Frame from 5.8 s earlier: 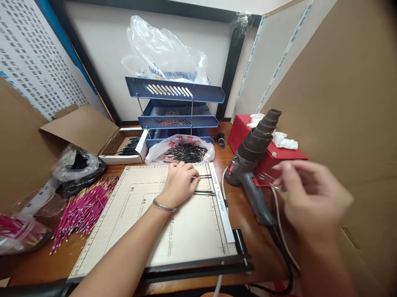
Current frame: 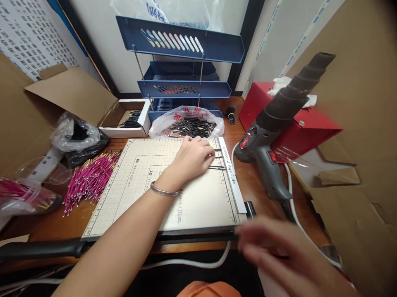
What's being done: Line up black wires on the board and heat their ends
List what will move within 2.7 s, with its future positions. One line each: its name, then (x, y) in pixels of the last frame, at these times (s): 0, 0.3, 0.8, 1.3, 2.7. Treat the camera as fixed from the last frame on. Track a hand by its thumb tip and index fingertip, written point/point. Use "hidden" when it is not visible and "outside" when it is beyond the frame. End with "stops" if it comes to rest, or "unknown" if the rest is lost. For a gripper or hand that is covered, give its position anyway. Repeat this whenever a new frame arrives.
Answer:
right hand: (241, 235)/(235, 217) (215, 150)/(216, 135) (215, 152)/(219, 137) (216, 150)/(220, 138) (222, 152)/(222, 140)

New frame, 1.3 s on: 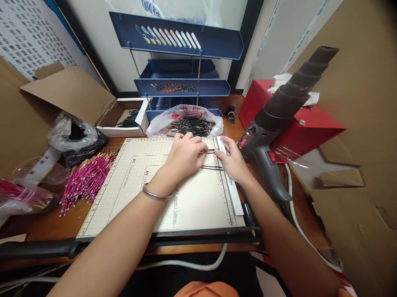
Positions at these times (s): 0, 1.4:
left hand: (205, 150)/(204, 154) (209, 160)/(206, 164)

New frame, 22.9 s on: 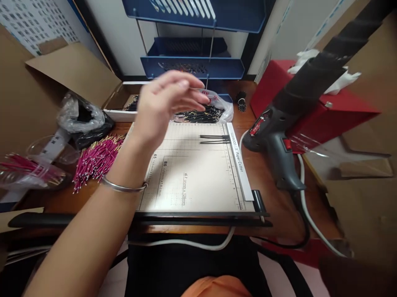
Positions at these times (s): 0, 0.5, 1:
left hand: (158, 69)/(203, 84) (205, 123)/(208, 126) (206, 130)/(207, 133)

